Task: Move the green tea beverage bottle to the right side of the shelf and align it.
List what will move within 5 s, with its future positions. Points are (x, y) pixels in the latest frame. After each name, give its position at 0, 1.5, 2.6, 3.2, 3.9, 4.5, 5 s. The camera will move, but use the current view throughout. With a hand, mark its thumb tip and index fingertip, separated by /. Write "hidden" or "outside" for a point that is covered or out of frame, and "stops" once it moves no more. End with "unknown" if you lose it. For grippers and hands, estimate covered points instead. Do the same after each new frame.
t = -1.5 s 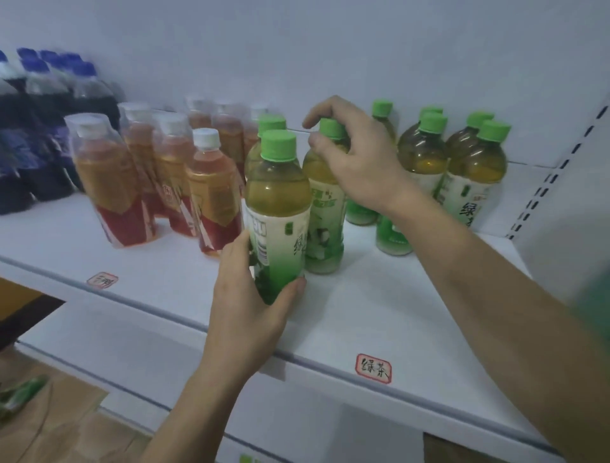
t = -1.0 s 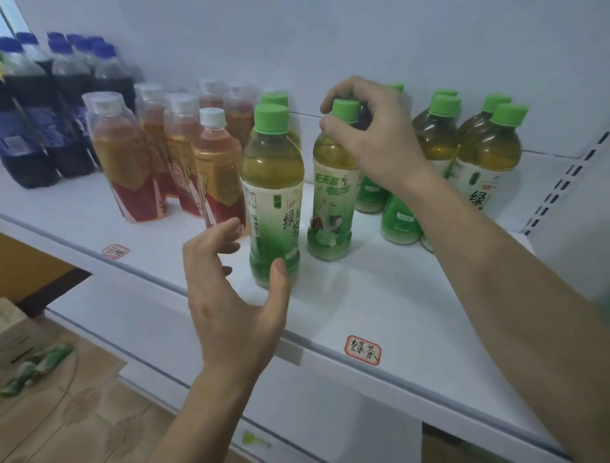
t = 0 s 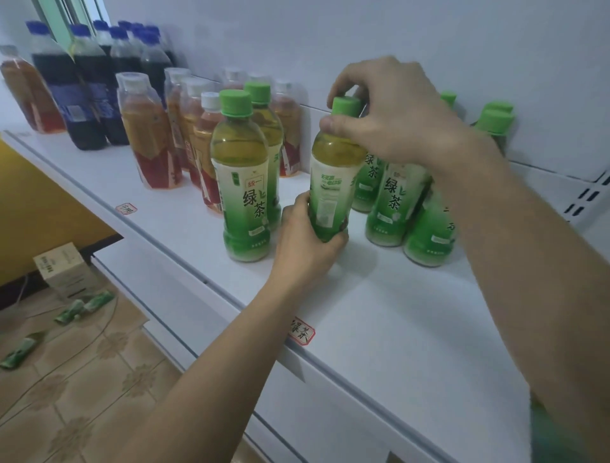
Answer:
green tea bottle: (335, 174) (362, 161) (349, 163) stops
green tea bottle: (242, 178) (242, 178) (242, 178) (241, 177) (428, 202) (421, 211) (421, 211)
green tea bottle: (269, 153) (269, 153) (269, 153) (269, 153) (269, 153) (269, 153) (253, 156)
left hand: (349, 231)/(320, 194) (359, 212)/(343, 182) (352, 223)/(326, 201) (251, 239)/(228, 199) (419, 273)/(409, 230) (375, 255)/(381, 219) (242, 204)/(229, 156)
right hand: (317, 121)/(326, 106) (459, 71)/(460, 38) (433, 207)/(495, 179) (228, 111)/(228, 111) (431, 130)/(450, 110) (354, 93)/(371, 75) (235, 95)/(263, 100)

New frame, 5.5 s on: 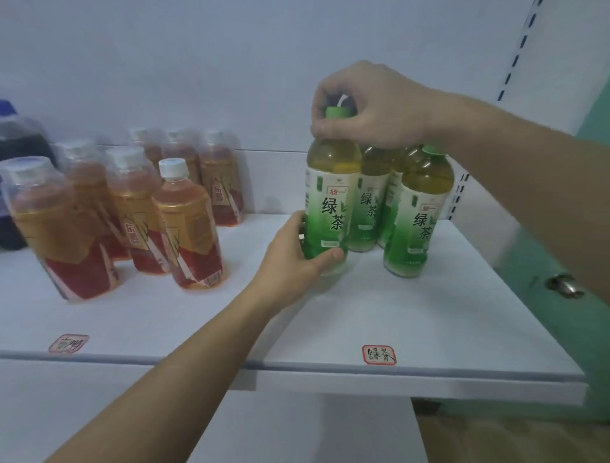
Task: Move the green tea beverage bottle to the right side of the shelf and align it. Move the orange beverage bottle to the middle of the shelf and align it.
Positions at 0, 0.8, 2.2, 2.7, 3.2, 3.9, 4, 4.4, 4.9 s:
green tea bottle: (332, 193) (372, 205) (372, 211) stops
left hand: (341, 253)/(325, 219) (380, 261)/(362, 226) (344, 287)/(327, 256) (59, 312)/(58, 307) outside outside outside outside outside
right hand: (312, 123)/(317, 127) (426, 103)/(437, 80) (408, 257)/(429, 234) (69, 243)/(66, 204) outside outside outside outside outside

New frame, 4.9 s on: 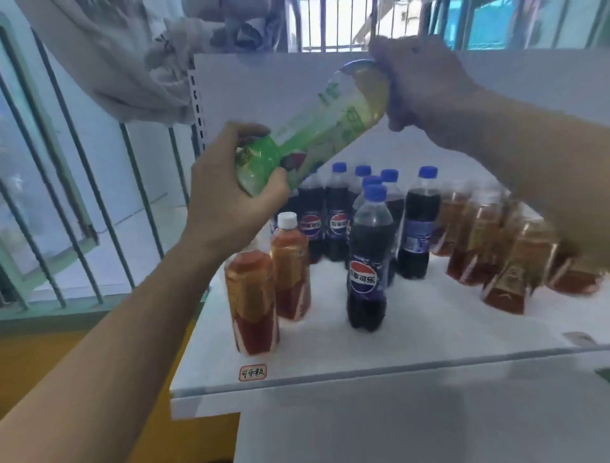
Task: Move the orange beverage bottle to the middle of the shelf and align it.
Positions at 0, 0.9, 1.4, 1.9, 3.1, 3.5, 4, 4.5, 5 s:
green tea bottle: (315, 129) outside outside outside outside outside outside outside outside
left hand: (283, 167)/(268, 136) outside outside outside outside outside outside/(586, 229) outside/(605, 222) outside
right hand: (536, 80)/(526, 109) outside outside outside outside outside outside outside outside

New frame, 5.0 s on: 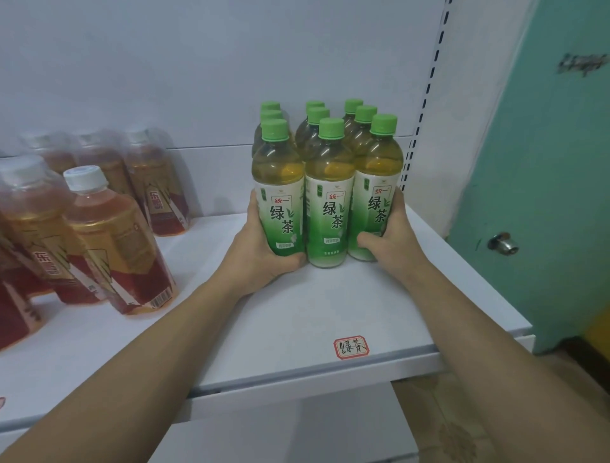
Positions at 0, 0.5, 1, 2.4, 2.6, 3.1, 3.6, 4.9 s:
orange drink bottle: (116, 242) (116, 242) (116, 242) outside outside stops
orange drink bottle: (48, 234) (48, 234) (48, 234) (48, 234) (48, 234) (46, 226) (73, 208) (41, 212)
left hand: (308, 259)/(281, 201) (308, 262)/(274, 200) (243, 326)/(258, 292) (49, 307)/(51, 299) (51, 297)/(45, 294) (72, 257)/(68, 249) (77, 251)/(86, 233) outside
right hand: (359, 240)/(371, 191) (358, 241)/(375, 195) (315, 300)/(316, 283) (113, 196)/(94, 159) (98, 186)/(92, 164) (8, 226)/outside (59, 202)/(48, 156) outside

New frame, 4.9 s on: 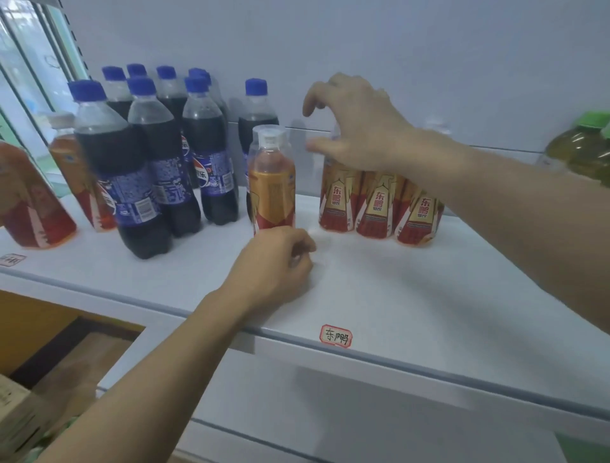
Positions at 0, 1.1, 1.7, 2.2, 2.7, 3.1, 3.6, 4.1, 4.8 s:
orange drink bottle: (272, 189) (396, 188) (434, 206) (432, 218) stops
orange drink bottle: (24, 196) (24, 196) (24, 196) (24, 196) (24, 196) (24, 196) (14, 184) (25, 197) (340, 193)
left hand: (306, 252)/(317, 249) (419, 256)/(372, 206) (426, 261)/(407, 220) (404, 258)/(393, 235) (201, 271)/(205, 260) (39, 254)/(34, 243) (63, 219)/(27, 197) (75, 235)/(3, 191) (357, 256)/(341, 202)
right hand: (306, 143)/(308, 113) (398, 133)/(383, 104) (428, 192)/(427, 143) (428, 184)/(421, 132) (217, 217)/(194, 179) outside outside outside (328, 118)/(334, 119)

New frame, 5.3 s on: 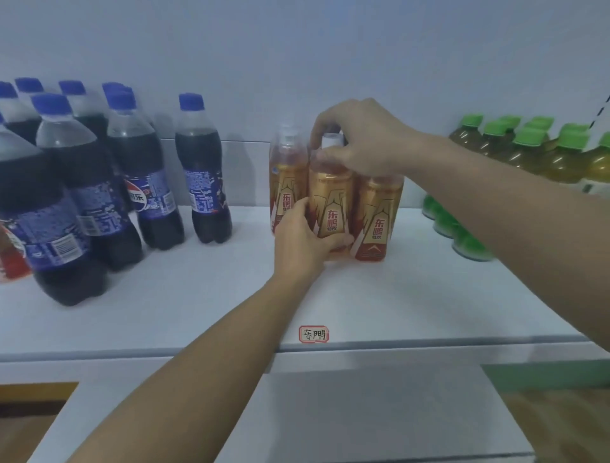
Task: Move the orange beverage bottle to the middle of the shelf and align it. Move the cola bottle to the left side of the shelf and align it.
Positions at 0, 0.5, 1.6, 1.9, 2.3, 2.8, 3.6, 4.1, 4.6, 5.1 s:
orange drink bottle: (10, 253) (10, 253) outside outside outside (257, 194) (291, 200) (287, 196) (287, 196) hidden
cola bottle with blue cap: (36, 215) (36, 215) (36, 215) (36, 215) (36, 215) (36, 215) (36, 215) (36, 215) (36, 215) (8, 198)
left hand: (353, 241)/(323, 209) (352, 250)/(317, 211) (24, 243)/outside outside outside (284, 243)/(269, 206) (296, 263)/(266, 214) (262, 288)/(254, 250) (10, 230)/(34, 233) (60, 270)/(39, 227)
right hand: (315, 155)/(315, 149) (317, 162)/(309, 159) outside outside (31, 182)/(57, 159) (248, 131)/(251, 122) (307, 221)/(300, 219) (294, 275)/(286, 279) (77, 183)/(70, 171) outside

